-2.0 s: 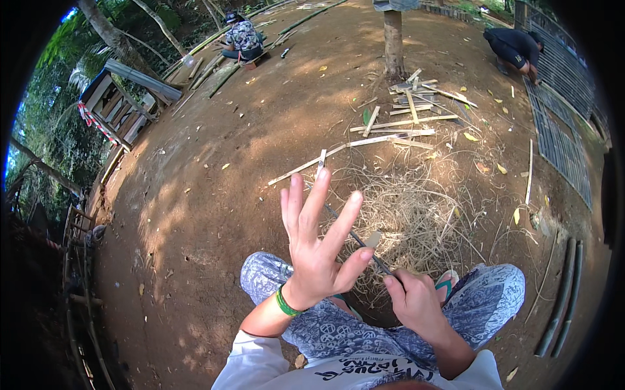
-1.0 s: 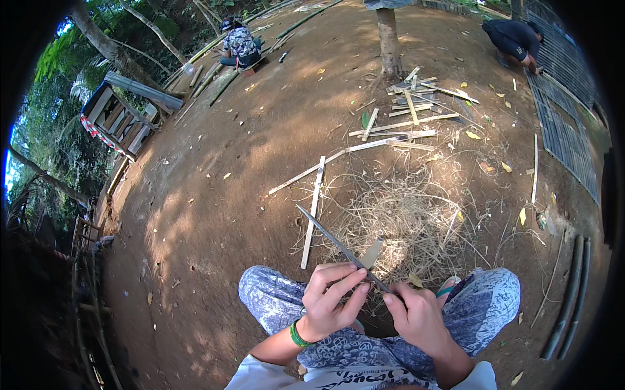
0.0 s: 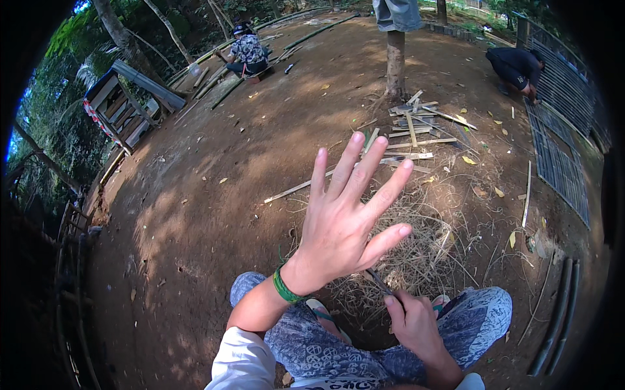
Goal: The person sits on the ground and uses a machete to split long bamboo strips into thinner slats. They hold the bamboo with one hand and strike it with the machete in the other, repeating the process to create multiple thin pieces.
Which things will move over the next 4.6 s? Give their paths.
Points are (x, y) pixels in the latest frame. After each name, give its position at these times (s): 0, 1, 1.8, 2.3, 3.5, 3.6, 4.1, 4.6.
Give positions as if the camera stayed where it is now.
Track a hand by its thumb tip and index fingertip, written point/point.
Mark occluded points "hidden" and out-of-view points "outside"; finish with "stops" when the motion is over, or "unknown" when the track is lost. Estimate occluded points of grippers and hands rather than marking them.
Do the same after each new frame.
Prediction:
machete with reddish wooden handle: (375, 279) (346, 263) (337, 266) (344, 272) (368, 267) (367, 261) (371, 274) (351, 260)
flat bamboo strip with dark patch: hidden (354, 263) (349, 264) (349, 264) (336, 265) (334, 263) (340, 252) (332, 253)
left hand: (409, 228)/(407, 169) (343, 280)/(338, 269) (337, 287)/(332, 279) (338, 290)/(332, 282) (315, 279)/(310, 271) (304, 269)/(304, 266) (286, 250)/(296, 261) (285, 252)/(295, 264)
right hand: (387, 300)/(394, 305) (370, 296)/(378, 300) (363, 304)/(370, 310) (365, 302)/(371, 307) (378, 282)/(382, 291) (375, 280)/(379, 294) (372, 282)/(378, 290) (362, 281)/(368, 289)

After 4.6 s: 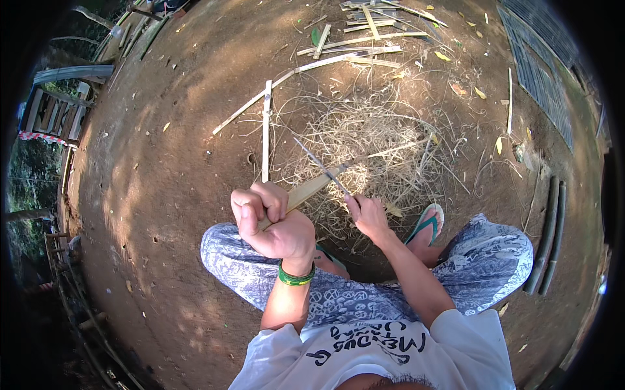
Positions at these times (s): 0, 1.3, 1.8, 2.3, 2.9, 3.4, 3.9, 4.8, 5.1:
machete with reddish wooden handle: (330, 175) (385, 110) (383, 52) (391, 97) (387, 130) (462, 64) (375, 130) (390, 112) (475, 55)
flat bamboo strip with dark patch: (309, 189) (319, 198) (355, 148) (368, 152) (370, 157) (376, 172) (367, 145) (381, 165) (411, 178)
left hand: (240, 206)/(260, 217) (245, 204)/(291, 194) (354, 175)/(368, 166) (359, 206)/(370, 208) (353, 225)/(362, 229) (344, 261)/(354, 260) (355, 212)/(365, 199) (367, 240)/(373, 215) (361, 280)/(371, 256)
right hand: (348, 199)/(356, 207) (364, 127)/(372, 131) (406, 97)/(414, 102) (433, 117)/(437, 113) (434, 127)/(435, 125) (481, 93)/(484, 98) (421, 142)/(429, 134) (440, 127)/(443, 119) (485, 91)/(486, 96)

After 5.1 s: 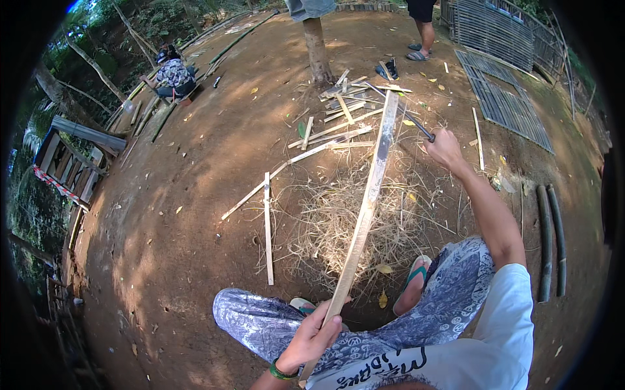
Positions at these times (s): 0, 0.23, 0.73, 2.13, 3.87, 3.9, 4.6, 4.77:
machete with reddish wooden handle: (409, 116) (395, 116) (367, 141) (327, 220) (335, 208) (335, 215) (362, 157) (411, 124)
flat bamboo strip with dark patch: (362, 229) (325, 227) (346, 230) (329, 218) (331, 223) (331, 223) (335, 235) (339, 235)
left hand: (338, 312)/(345, 294) (322, 277)/(334, 265) (335, 283)/(350, 275) (323, 223)/(341, 218) (326, 249)/(343, 239) (326, 249)/(343, 239) (321, 279)/(340, 267) (312, 293)/(333, 280)
right hand: (424, 143)/(428, 146) (415, 148)/(419, 152) (398, 163)/(402, 162) (368, 219)/(376, 214) (380, 191)/(384, 189) (380, 189)/(385, 187) (397, 165)/(404, 166) (421, 148)/(428, 153)

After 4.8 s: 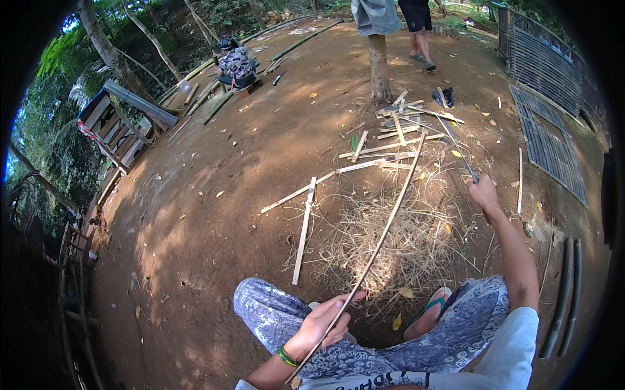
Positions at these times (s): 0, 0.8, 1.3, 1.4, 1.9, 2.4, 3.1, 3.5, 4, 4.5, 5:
machete with reddish wooden handle: (463, 156) (395, 178) (376, 195) (399, 164) (422, 131) (452, 117) (386, 146) (369, 165) (367, 215) (372, 251) (378, 222)
flat bamboo strip with dark patch: (378, 249) (362, 217) (370, 217) (375, 220) (389, 213) (406, 197) (388, 203) (378, 211) (369, 234) (366, 248) (374, 252)
left hand: (339, 298)/(361, 291) (344, 246)/(367, 235) (357, 254)/(371, 250) (359, 262)/(371, 248) (371, 275)/(369, 256) (389, 263)/(384, 245) (374, 180)/(370, 156) (375, 182)/(365, 171) (349, 207)/(345, 198) (343, 241)/(338, 233) (353, 250)/(350, 243)
right hand: (468, 181)/(474, 187) (424, 200)/(432, 203) (416, 208)/(421, 204) (429, 193)/(434, 191) (421, 175)/(422, 176) (431, 154)/(430, 157) (391, 191)/(391, 192) (382, 203)/(383, 202) (383, 249)/(388, 254) (389, 286)/(398, 294) (392, 279)/(401, 291)

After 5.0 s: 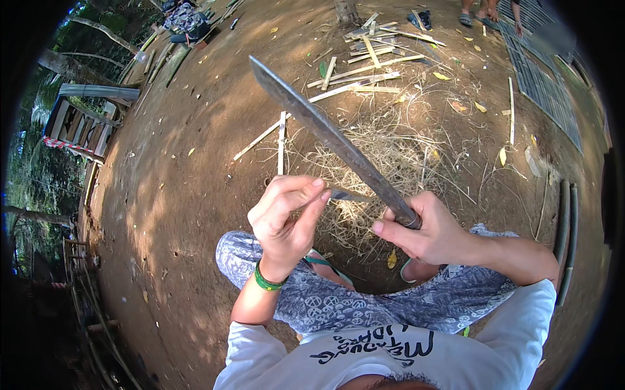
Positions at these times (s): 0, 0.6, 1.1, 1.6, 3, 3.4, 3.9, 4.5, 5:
machete with reddish wooden handle: (352, 156) (336, 208) (357, 208) (364, 131) (379, 145) (419, 154) (340, 239) (332, 246) (347, 240)
flat bamboo strip with dark patch: (350, 196) (345, 208) (341, 223) (337, 198) (342, 225) (319, 217) (330, 232) (329, 230) (325, 226)
left hand: (324, 194)/(316, 188) (320, 218)/(311, 215) (335, 236)/(325, 231) (327, 189)/(319, 180) (320, 239)/(310, 238) (288, 232)/(277, 229) (310, 280)/(301, 274) (301, 293)/(295, 287) (288, 292)/(281, 282)
right hand: (377, 227)/(390, 240) (366, 262)/(377, 270) (379, 253)/(388, 257) (369, 207)/(372, 194) (365, 221)/(366, 225) (410, 194)/(419, 208) (354, 262)/(363, 267) (348, 265)/(358, 272) (356, 253)/(365, 258)

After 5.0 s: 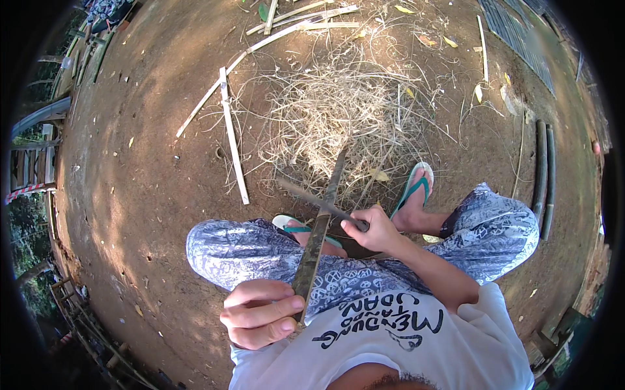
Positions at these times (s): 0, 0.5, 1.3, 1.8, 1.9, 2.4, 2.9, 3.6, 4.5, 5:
machete with reddish wooden handle: (332, 209) (347, 185) (364, 174) (324, 192) (325, 191) (364, 207) (394, 222) (348, 168) (335, 147) (376, 151)
flat bamboo strip with dark patch: (321, 224) (320, 228) (292, 216) (298, 213) (302, 215) (260, 241) outside (313, 165) (300, 159) (305, 156)
left hand: (299, 324)/(289, 322) (296, 327)/(286, 323) (232, 269)/(216, 273) (233, 230)/(219, 221) (237, 234)/(224, 224) (188, 237)/(168, 231) unknown
right hand: (346, 222)/(356, 225) (353, 218)/(361, 222) (364, 192)/(372, 196) (337, 220)/(337, 242) (341, 221)/(340, 243) (366, 206)/(346, 231) (391, 242)/(394, 233) (364, 237)/(366, 229) (355, 176)/(367, 189) (377, 156)/(384, 177)

